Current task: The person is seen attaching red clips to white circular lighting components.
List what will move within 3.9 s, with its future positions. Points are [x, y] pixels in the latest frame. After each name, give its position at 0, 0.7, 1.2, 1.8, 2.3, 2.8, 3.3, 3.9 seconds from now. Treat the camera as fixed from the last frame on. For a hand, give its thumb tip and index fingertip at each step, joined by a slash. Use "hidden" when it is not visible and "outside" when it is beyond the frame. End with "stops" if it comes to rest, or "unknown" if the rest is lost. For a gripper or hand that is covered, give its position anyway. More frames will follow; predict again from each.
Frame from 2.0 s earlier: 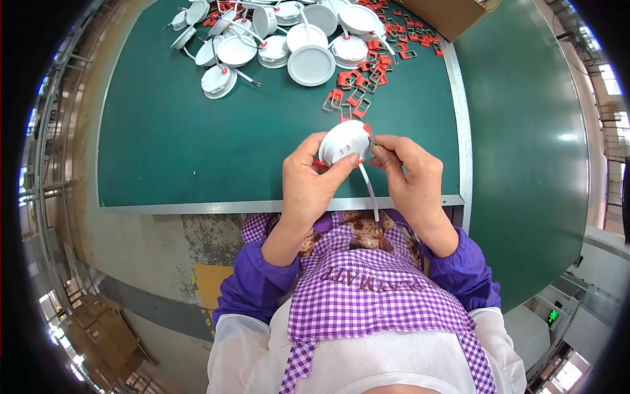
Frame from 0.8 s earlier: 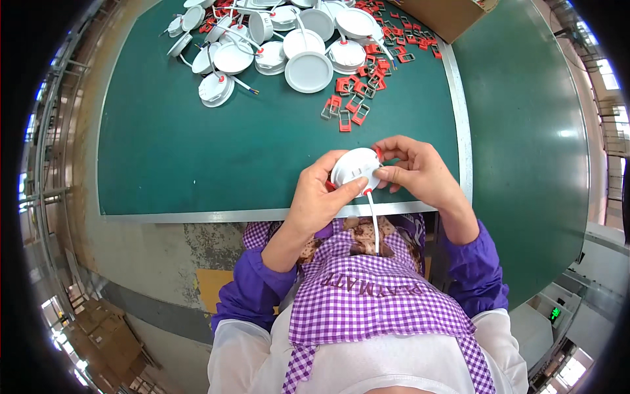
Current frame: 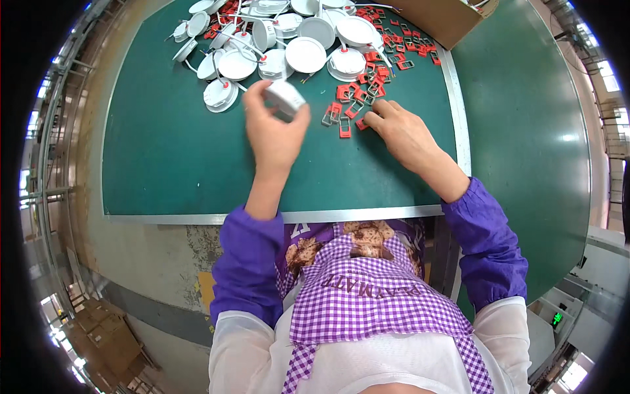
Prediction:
white round downlight: [285, 99] [325, 149] [334, 150] [342, 152] [344, 176] [318, 182] [322, 176] [341, 165]
red spring clip: [363, 122] [367, 134] [358, 139] [364, 140] [369, 162] hidden hidden hidden
red spring clip: [345, 128] [345, 128] [345, 128] [345, 128] [345, 128] [345, 128] [368, 130] [361, 151]
left hand: [304, 105]/[270, 82] [317, 141]/[318, 132] [344, 150]/[332, 136] [350, 160]/[342, 142] [359, 184]/[349, 164] [330, 194]/[321, 171] [319, 175]/[319, 152] [357, 170]/[346, 152]
right hand: [379, 127]/[371, 119] [370, 139]/[373, 136] [366, 153]/[368, 143] [375, 157]/[372, 148] [373, 178]/[373, 148] [370, 143]/[359, 129] [377, 139]/[380, 135] [375, 162]/[376, 152]

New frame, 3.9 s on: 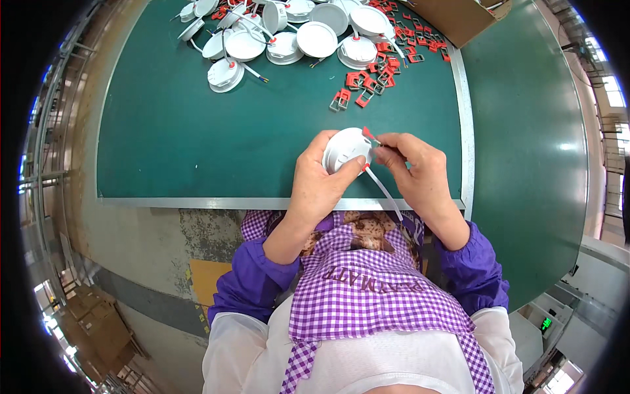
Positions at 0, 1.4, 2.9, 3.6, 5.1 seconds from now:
white round downlight: [346, 152] [376, 138] hidden hidden hidden
white round downlight: [317, 38] [317, 38] [326, 130] [341, 134] [346, 170]
red spring clip: [371, 136] [401, 121] hidden hidden hidden
red spring clip: hidden hidden [370, 105] [365, 122] [367, 151]
left hand: [362, 157]/[352, 139] [386, 153]/[383, 131] [331, 138]/[324, 121] [348, 146]/[340, 125] [356, 182]/[352, 158]
right hand: [381, 150]/[383, 141] [404, 136]/[400, 118] [374, 114]/[376, 107] [374, 136]/[373, 129] [372, 168]/[364, 141]

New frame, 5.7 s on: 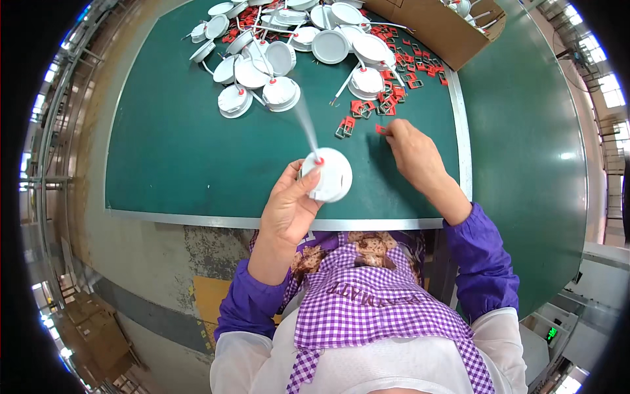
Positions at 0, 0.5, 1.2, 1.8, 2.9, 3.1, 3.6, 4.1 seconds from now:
white round downlight: [326, 174] [342, 163] [344, 161] [347, 158] [362, 178] [418, 92] hidden hidden
white round downlight: [282, 94] [282, 94] [282, 94] [282, 94] [282, 94] [282, 94] [289, 93] [310, 131]
red spring clip: [341, 176] [318, 177] [322, 179] [324, 177] [335, 188] hidden hidden hidden
red spring clip: [382, 130] [374, 155] [366, 148] [372, 146] [382, 164] hidden hidden hidden
left hand: [313, 172]/[312, 154] [347, 167]/[338, 157] [356, 167]/[338, 163] [355, 165]/[340, 157] [364, 185]/[356, 171] [317, 122]/[294, 104] [299, 105]/[278, 81] [321, 141]/[295, 112]
right hand: [391, 140]/[391, 136] [379, 157]/[380, 149] [372, 167]/[374, 154] [376, 164]/[377, 150] [384, 175]/[377, 152] [445, 96]/[441, 77] [350, 131]/[369, 130] [355, 132]/[364, 130]

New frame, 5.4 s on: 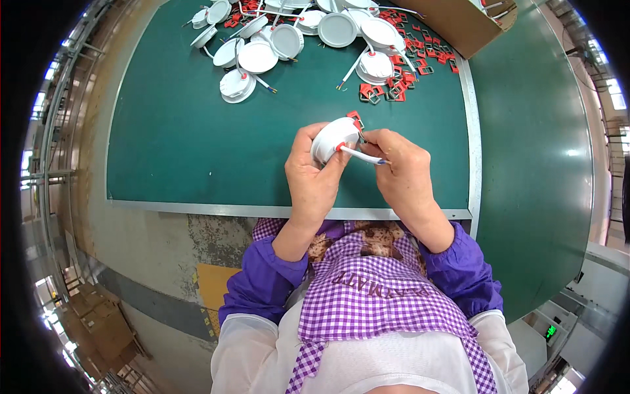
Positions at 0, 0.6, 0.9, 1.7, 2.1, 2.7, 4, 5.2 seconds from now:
white round downlight: [335, 141] [342, 151] [340, 176] [322, 172] [322, 168] [332, 155] [355, 168] hidden
red spring clip: [361, 138] [366, 140] [368, 164] [323, 200] hidden hidden hidden hidden
red spring clip: [355, 119] [355, 119] [355, 119] [355, 119] [346, 108] [349, 140] [375, 151] hidden
left hand: [348, 143]/[334, 128] [350, 158]/[345, 138] [350, 187]/[345, 165] [316, 164]/[316, 144] [328, 169]/[322, 150] [345, 162]/[335, 144] [365, 182]/[361, 163] [371, 50]/[355, 30]
right hand: [368, 146]/[370, 140] [370, 153]/[374, 144] [367, 179]/[371, 147] [357, 134]/[365, 129] [354, 113]/[365, 108] [367, 147]/[367, 136] [373, 172]/[379, 140] [417, 85]/[421, 73]

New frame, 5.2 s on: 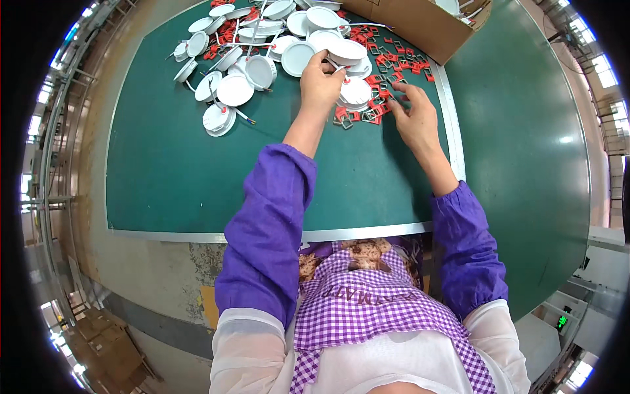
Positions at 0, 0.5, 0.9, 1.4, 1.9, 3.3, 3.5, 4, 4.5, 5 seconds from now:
large white round downlight: [346, 51] [322, 90] [313, 109] [313, 85] [315, 59] [334, 162] [339, 168] [347, 180] [321, 174] [337, 186]
white round downlight: [354, 94] [312, 140] [289, 156] stops
white round downlight: [360, 67] [334, 108] [314, 122] stops
red spring clip: hidden hidden [382, 108] [391, 109] [381, 123] [365, 153] [372, 160] [356, 178] [339, 196] hidden
red spring clip: hidden [308, 172] [283, 194] stops
red spring clip: hidden [319, 162] [311, 192] stops
red spring clip: hidden [324, 170] [312, 204] stops
left hand: [344, 70]/[327, 51] [313, 110]/[304, 89] [301, 124]/[303, 83] [307, 98]/[321, 76] [306, 70]/[321, 53] [346, 173]/[336, 152] [349, 171]/[341, 156] [351, 181]/[348, 168] [323, 181]/[311, 152] [350, 198]/[337, 171]
right hand: [391, 101]/[395, 87] [382, 104]/[383, 95] [378, 105]/[384, 101] [395, 103]/[394, 96] [386, 125]/[387, 123] [366, 163]/[366, 151] [370, 172]/[371, 150] [365, 184]/[364, 171] [374, 130]/[377, 124] [380, 125]/[385, 122]

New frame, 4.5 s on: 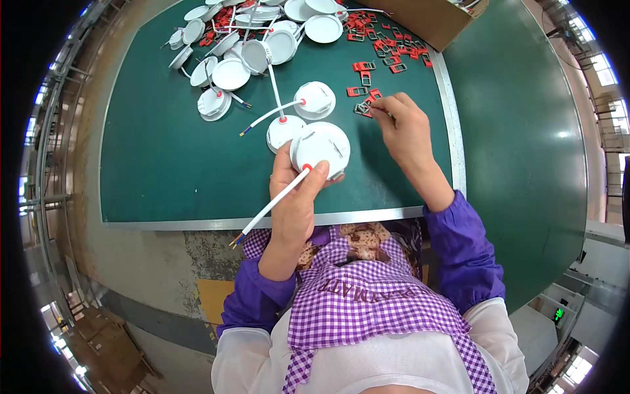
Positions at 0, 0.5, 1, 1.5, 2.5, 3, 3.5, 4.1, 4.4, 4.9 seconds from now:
large white round downlight: [320, 151] [340, 163] [349, 169] [346, 166] [361, 189] [363, 188] [356, 171] hidden hidden hidden
white round downlight: [314, 100] [314, 100] [314, 100] [314, 100] [314, 100] [314, 100] [314, 100] [314, 100] [310, 101] [348, 88]
red spring clip: [372, 106] [377, 102] [371, 151] [365, 150] [381, 175] [379, 167] [377, 152] hidden hidden hidden
left hand: [322, 161]/[308, 133] [349, 179]/[336, 152] [360, 170]/[351, 157] [357, 167]/[350, 155] [364, 201]/[365, 178] [374, 206]/[370, 175] [364, 184]/[355, 158] [290, 158]/[278, 141] [263, 115]/[272, 113] [311, 69]/[316, 70]
right hand: [373, 112]/[376, 106] [379, 107]/[384, 104] [378, 159]/[378, 150] [377, 161]/[377, 149] [382, 192]/[385, 152] [385, 183]/[379, 159] [375, 170]/[373, 143] [444, 27]/[435, 14] [327, 165]/[324, 155] [318, 177]/[317, 166]

